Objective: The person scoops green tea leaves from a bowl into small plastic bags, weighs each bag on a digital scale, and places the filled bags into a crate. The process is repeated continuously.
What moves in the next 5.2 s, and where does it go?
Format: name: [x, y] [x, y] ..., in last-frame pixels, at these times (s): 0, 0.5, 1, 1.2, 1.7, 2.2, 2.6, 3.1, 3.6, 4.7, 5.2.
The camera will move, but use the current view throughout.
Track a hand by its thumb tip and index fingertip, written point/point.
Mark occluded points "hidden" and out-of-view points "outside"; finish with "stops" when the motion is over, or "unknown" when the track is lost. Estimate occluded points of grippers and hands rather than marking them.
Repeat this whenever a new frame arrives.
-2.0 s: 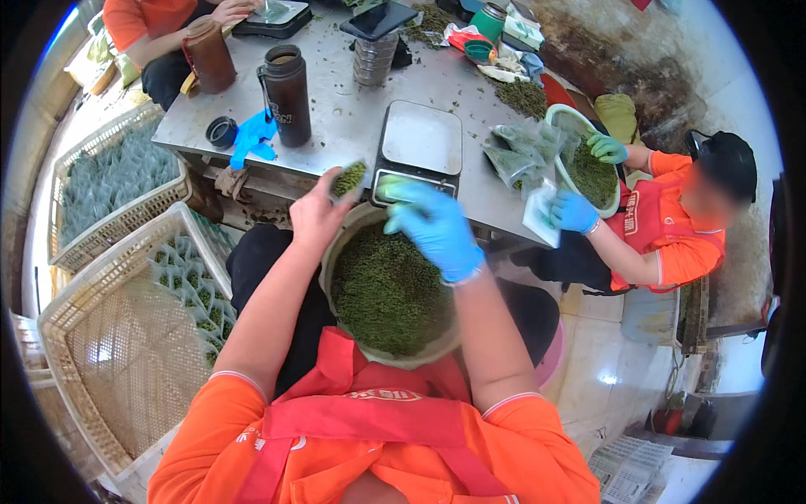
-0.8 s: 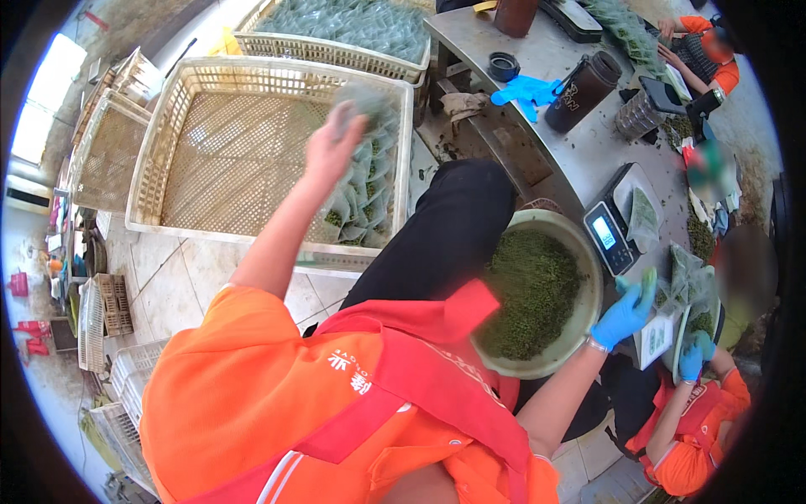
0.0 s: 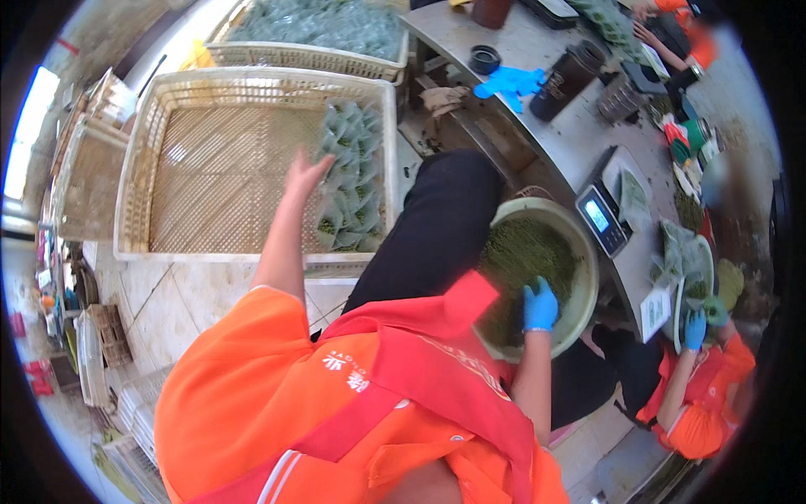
left hand: [325, 158]/[300, 146] [529, 276]/[549, 253] [528, 270]/[534, 262] [531, 272]/[537, 265] [532, 273]/[538, 266] [542, 259]/[550, 247] [541, 267]/[540, 268] [548, 265]/[565, 251] [538, 275]/[544, 267] [543, 269]/[544, 262] [556, 193]/[556, 177]
right hand: [524, 288]/[537, 277] [531, 281]/[534, 272] [607, 229]/[620, 214] [610, 233]/[617, 220] [599, 228]/[603, 221] [581, 246]/[583, 244] [582, 245]/[592, 235] [555, 262]/[559, 258] [565, 268]/[566, 263] [558, 269]/[561, 263] [599, 234]/[613, 220]

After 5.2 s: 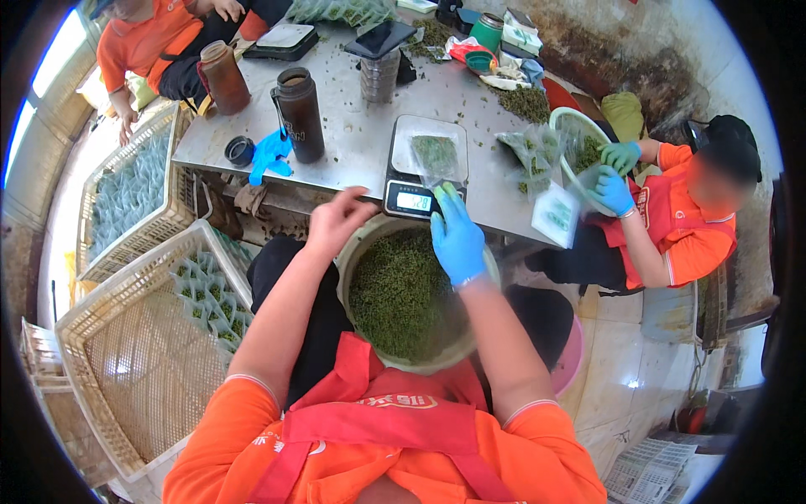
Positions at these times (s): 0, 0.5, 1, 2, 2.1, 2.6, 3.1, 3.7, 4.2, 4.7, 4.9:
small plastic bag of green leaves: [435, 156] [364, 180] [380, 195] [244, 217] [221, 229] [221, 330] hidden hidden hidden hidden hidden
pinch of green leaves: hidden hidden hidden hidden hidden hidden hidden hidden hidden [452, 212] [414, 255]
left hand: [371, 214]/[364, 199] [366, 214]/[353, 188] [368, 219]/[366, 186] [246, 226]/[243, 214] [220, 242]/[214, 231] [227, 332]/[209, 330] [249, 276]/[247, 261] [407, 297]/[407, 276] [409, 289]/[412, 270] [404, 283]/[406, 262] [408, 275]/[408, 253]
right hand: [435, 215]/[440, 192] [377, 203]/[375, 196] [377, 217]/[374, 210] [463, 224]/[460, 205] [466, 232]/[462, 214] [428, 270]/[425, 257] [410, 298]/[415, 287] [448, 241]/[449, 214] [445, 207]/[445, 177] [445, 227]/[452, 216] [423, 260]/[426, 246]

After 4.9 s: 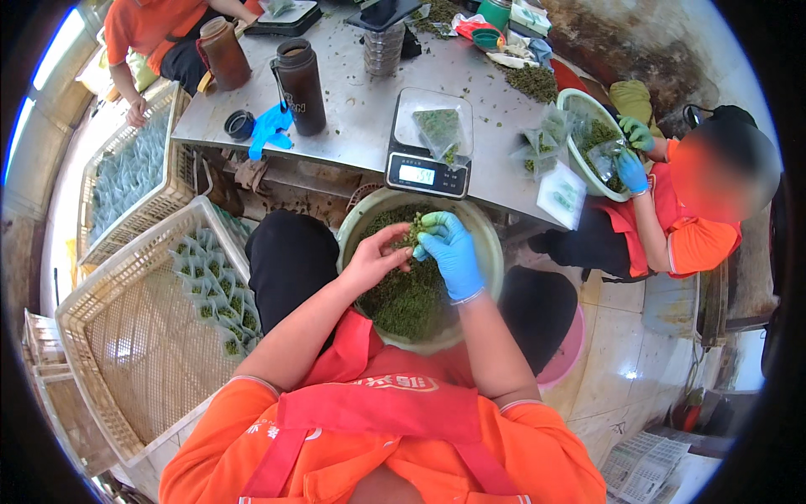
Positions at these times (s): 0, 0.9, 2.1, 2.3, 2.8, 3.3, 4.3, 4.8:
pinch of green leaves: [414, 231] [441, 223] [422, 242] [459, 173] hidden hidden hidden hidden
left hand: [408, 251]/[409, 229] [401, 241]/[406, 238] [404, 247]/[408, 244] [395, 237]/[400, 234] [402, 247]/[406, 244] [402, 249]/[406, 245] [388, 245]/[390, 239] [410, 267]/[416, 246]
right hand: [424, 235]/[427, 221] [464, 222]/[461, 211] [440, 234]/[438, 225] [473, 186]/[475, 181] [458, 164]/[485, 153] [446, 235]/[451, 226] [440, 263]/[438, 255] [426, 260]/[425, 255]

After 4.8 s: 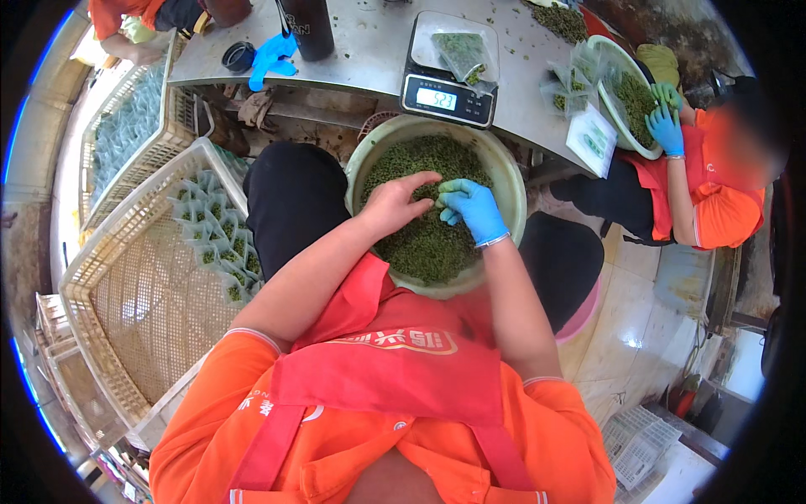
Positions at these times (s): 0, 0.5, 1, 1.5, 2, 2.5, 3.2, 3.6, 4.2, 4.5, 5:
small plastic bag of green leaves: [461, 55] [461, 55] [461, 55] [461, 55] [461, 55] [461, 55] [450, 49] [394, 90] [365, 83] [364, 91] [264, 108]
small plastic bag of green leaves: hidden hidden hidden hidden hidden hidden hidden hidden hidden [565, 77] [451, 52]
left hand: [427, 201]/[434, 179] [430, 205]/[431, 175] [425, 222]/[414, 212] [418, 182]/[411, 201] [428, 199]/[417, 217] [429, 228]/[428, 213] [392, 105]/[380, 87] [383, 114]/[377, 82] [374, 100]/[348, 75] [379, 103]/[344, 78] [251, 119]/[253, 110]
right hand: [444, 196]/[443, 190] [438, 193]/[439, 174] [434, 216]/[434, 209] [463, 145]/[460, 133] [432, 212]/[428, 206] [489, 120]/[481, 106] [451, 79]/[445, 70] [394, 117]/[383, 100] [524, 94]/[523, 72] [578, 72]/[578, 67] [501, 83]/[499, 67]

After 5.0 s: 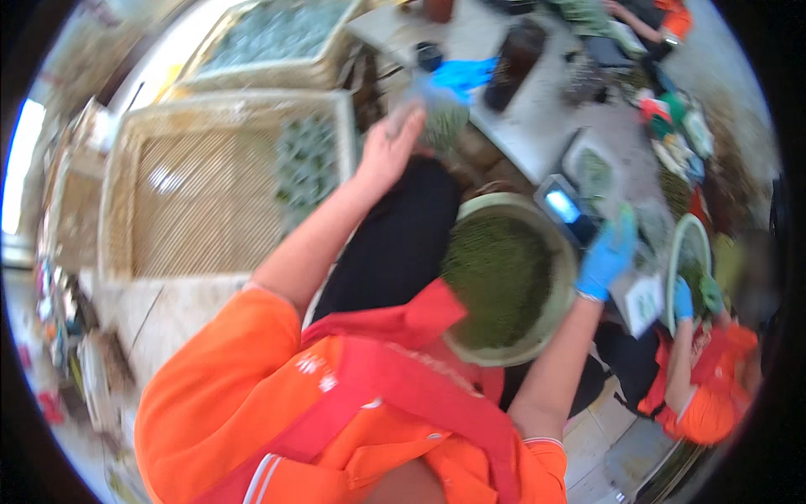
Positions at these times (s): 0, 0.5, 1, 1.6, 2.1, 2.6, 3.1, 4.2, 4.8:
small plastic bag of green leaves: [436, 120] [271, 202] hidden hidden hidden hidden hidden hidden hidden
left hand: [419, 121]/[418, 111] [278, 214]/[259, 211] [340, 183]/[331, 159] [491, 286]/[497, 272] [505, 259]/[521, 242] [496, 267]/[493, 263] [498, 274]/[504, 266] [484, 284]/[485, 277] [484, 289]/[485, 281]
right hand: [611, 219]/[616, 205] [527, 260]/[527, 247] [484, 285]/[494, 276] [562, 243]/[574, 228] [526, 258]/[530, 252] [506, 276]/[505, 270] [512, 270]/[504, 276] [581, 233]/[576, 226] [549, 229]/[550, 235]

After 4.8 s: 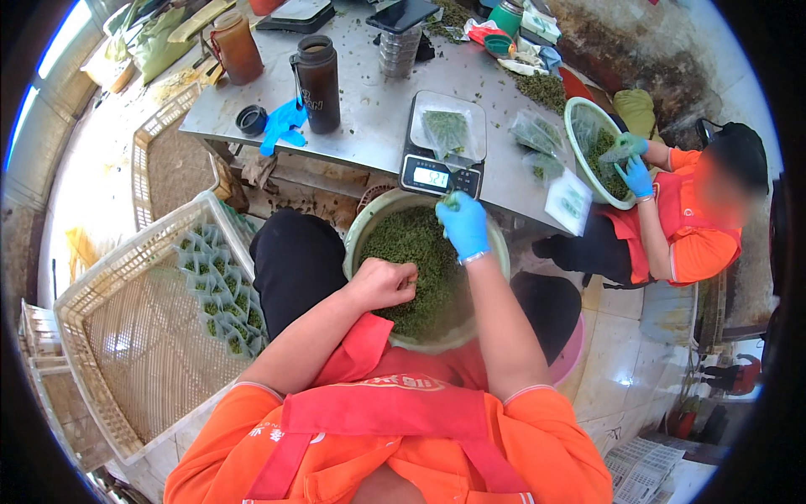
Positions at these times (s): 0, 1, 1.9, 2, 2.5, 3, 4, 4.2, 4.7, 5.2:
small plastic bag of green leaves: [445, 132] [445, 132] [445, 132] [445, 132] [446, 132] [387, 153] [376, 165] [382, 165] [323, 168] [162, 283]
small plastic bag of green leaves: hidden hidden hidden hidden [533, 130] [533, 130] [525, 133] [533, 139] [456, 133] [452, 131]
left hand: [411, 288]/[408, 281] [409, 282]/[403, 278] [406, 248]/[414, 239] [411, 254]/[415, 247] [415, 233]/[414, 224] [383, 178]/[371, 150] [384, 178]/[361, 158] [392, 178]/[368, 155] [312, 174]/[307, 158] [158, 281]/[161, 282]
right hand: [439, 202]/[443, 206] [419, 286]/[418, 282] [445, 272]/[442, 261] [448, 240]/[446, 228] [456, 184]/[455, 166] [402, 180]/[396, 169] [525, 108]/[543, 103] [545, 126]/[547, 129] [479, 156]/[476, 135] [451, 243]/[446, 229]

